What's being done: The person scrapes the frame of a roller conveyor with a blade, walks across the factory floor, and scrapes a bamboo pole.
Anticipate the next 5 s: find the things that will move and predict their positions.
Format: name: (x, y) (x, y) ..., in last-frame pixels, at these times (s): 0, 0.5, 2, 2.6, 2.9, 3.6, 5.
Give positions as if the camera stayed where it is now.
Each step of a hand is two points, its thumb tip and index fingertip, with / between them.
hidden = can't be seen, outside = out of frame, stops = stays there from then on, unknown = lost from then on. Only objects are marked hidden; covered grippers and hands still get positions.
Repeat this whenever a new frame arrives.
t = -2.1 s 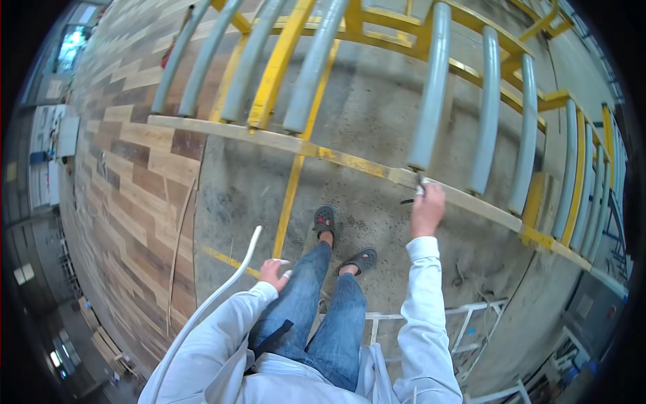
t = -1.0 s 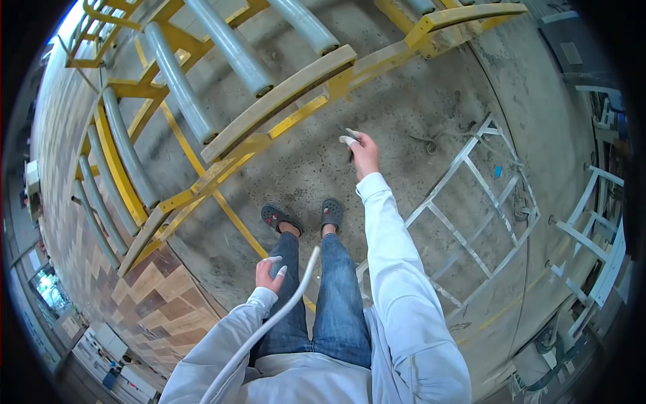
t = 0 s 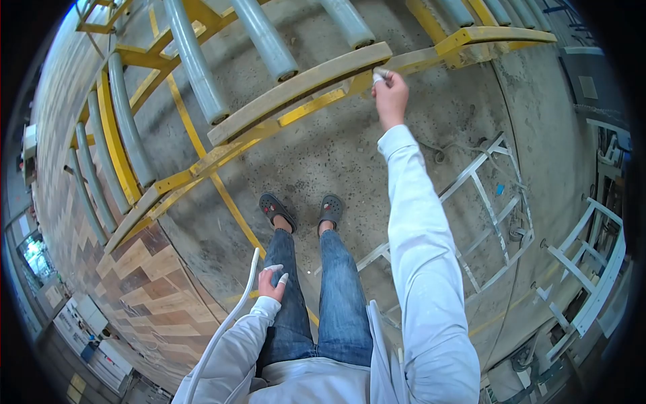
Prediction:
dark metal scraper blade: (376, 77) (316, 99) (366, 83) (346, 88) (356, 83) (313, 103) (262, 135)
right hand: (376, 79)/(376, 75) (324, 98)/(323, 99) (366, 76)/(369, 72) (351, 78)/(355, 80) (353, 77)/(354, 79) (310, 97)/(316, 98) (261, 122)/(267, 126)

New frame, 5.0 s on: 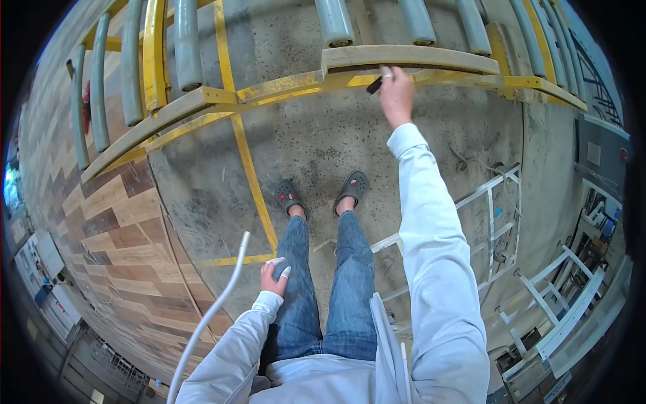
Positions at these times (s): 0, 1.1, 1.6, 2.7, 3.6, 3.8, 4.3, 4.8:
dark metal scraper blade: (378, 81) (334, 88) (360, 83) (392, 90) (450, 83) (431, 81) (414, 76) (351, 81)
left hand: (288, 270)/(282, 262) (278, 273)/(271, 264) (278, 277)/(272, 269) (265, 274)/(259, 265) (307, 278)/(300, 271) (309, 280)/(302, 273) (311, 288)/(305, 281) (312, 291)/(305, 285)
right hand: (387, 69)/(386, 75) (340, 73)/(340, 80) (370, 74)/(369, 80) (394, 79)/(395, 76) (453, 71)/(450, 73) (440, 71)/(438, 74) (415, 68)/(411, 71) (355, 65)/(353, 70)

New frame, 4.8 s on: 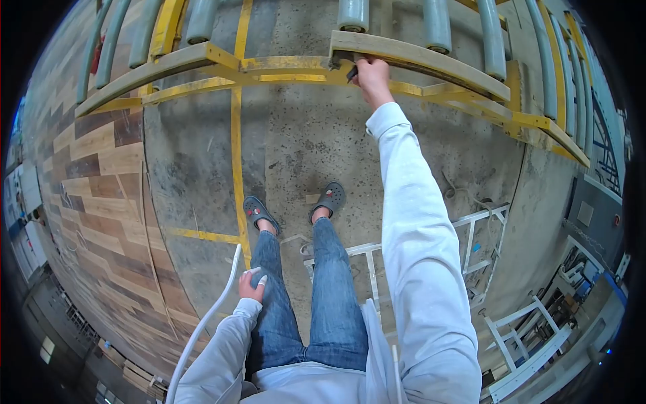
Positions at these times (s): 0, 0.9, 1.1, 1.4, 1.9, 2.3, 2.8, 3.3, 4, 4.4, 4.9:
dark metal scraper blade: (354, 69) (359, 75) (361, 71) (363, 70) (356, 84) (351, 89) (373, 71) (383, 69) (356, 82) (353, 82) (354, 76)
left hand: (265, 278)/(259, 271) (260, 280)/(254, 273) (259, 279)/(253, 271) (258, 278)/(252, 270) (252, 280)/(246, 272) (250, 278)/(244, 271) (251, 278)/(245, 271) (256, 278)/(251, 272) (255, 277)/(249, 270) stops
right hand: (362, 54)/(359, 58) (358, 60)/(354, 64) (363, 55)/(359, 59) (360, 58)/(360, 66) (355, 76)/(357, 71) (356, 77)/(358, 74) (373, 55)/(370, 61) (384, 51)/(387, 56) (358, 65)/(358, 68) (349, 70)/(354, 68) (355, 84)/(360, 80)

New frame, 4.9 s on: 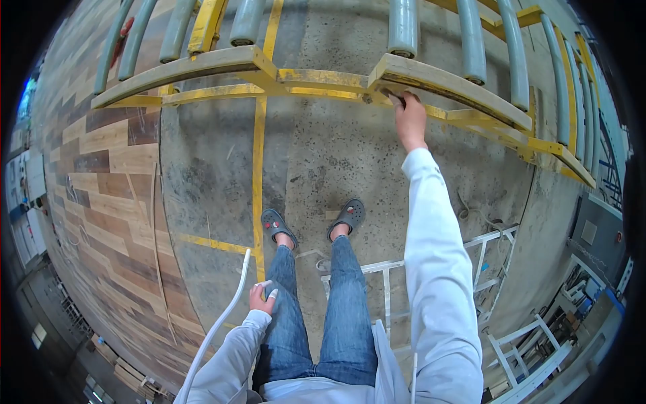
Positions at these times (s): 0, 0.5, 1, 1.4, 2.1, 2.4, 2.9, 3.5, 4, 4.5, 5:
dark metal scraper blade: (397, 100) (390, 101) (378, 113) (402, 268) (440, 248) (512, 177) (527, 149) (521, 154) (519, 141) (526, 145) (525, 147)
left hand: (276, 292)/(270, 285) (262, 289)/(256, 280) (262, 286)/(256, 277) (257, 262)/(246, 243) (414, 256)/(423, 234) (440, 239)/(448, 222) (439, 219)/(441, 206) (457, 240)/(456, 229) (607, 217)/(603, 223) (595, 213)/(592, 222) (606, 200)/(605, 210)
right hand: (398, 108)/(402, 104) (389, 108)/(394, 103) (378, 110)/(383, 109) (401, 268)/(406, 267) (441, 245)/(443, 244) (514, 179)/(515, 176) (529, 152)/(530, 149) (524, 156)/(524, 153) (521, 144)/(520, 140) (528, 146)/(527, 142) (525, 149)/(526, 144)

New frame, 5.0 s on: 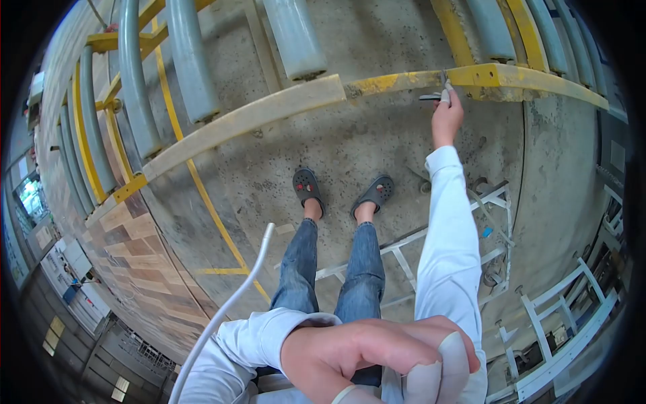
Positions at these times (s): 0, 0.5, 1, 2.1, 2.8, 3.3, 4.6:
dark metal scraper blade: (439, 92) (441, 96) (374, 98) (387, 132) (409, 96) (395, 97) (368, 126)
left hand: outside (327, 256)/(333, 248) (320, 271)/(318, 264) (313, 271)/(309, 262) (350, 276)/(350, 261) (348, 272)/(346, 256) (337, 275)/(336, 262)
right hand: (438, 97)/(440, 86) (436, 97)/(436, 88) (377, 100)/(375, 95) (392, 124)/(388, 121) (411, 99)/(411, 91) (402, 96)/(400, 88) (372, 123)/(369, 119)

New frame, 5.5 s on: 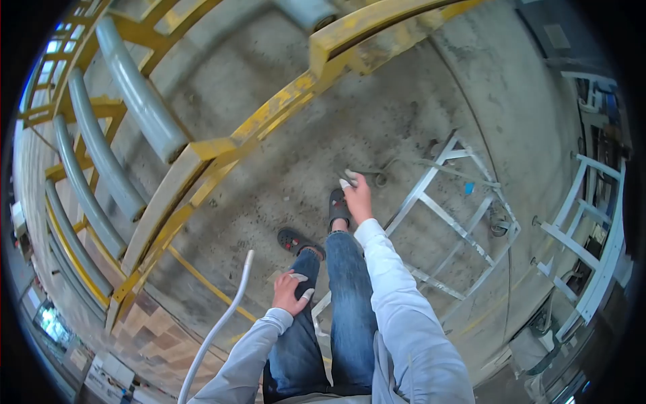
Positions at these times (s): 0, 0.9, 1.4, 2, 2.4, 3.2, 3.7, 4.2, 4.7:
dark metal scraper blade: (348, 182) (449, 48) outside (485, 30) (500, 5) (491, 3) (496, 2) (496, 5) (485, 8)
left hand: (311, 293)/(305, 281) (376, 257)/(365, 245) (399, 243)/(387, 227) (396, 247)/(387, 232) (387, 244)/(374, 229) (374, 244)/(356, 237) (384, 239)/(369, 229) (389, 238)/(372, 230) (391, 245)/(378, 236)
right hand: (344, 182)/(345, 173) (452, 47)/(449, 46) outside (487, 26)/(485, 24) (507, 1)/(505, 1) outside outside outside/(495, 0) outside

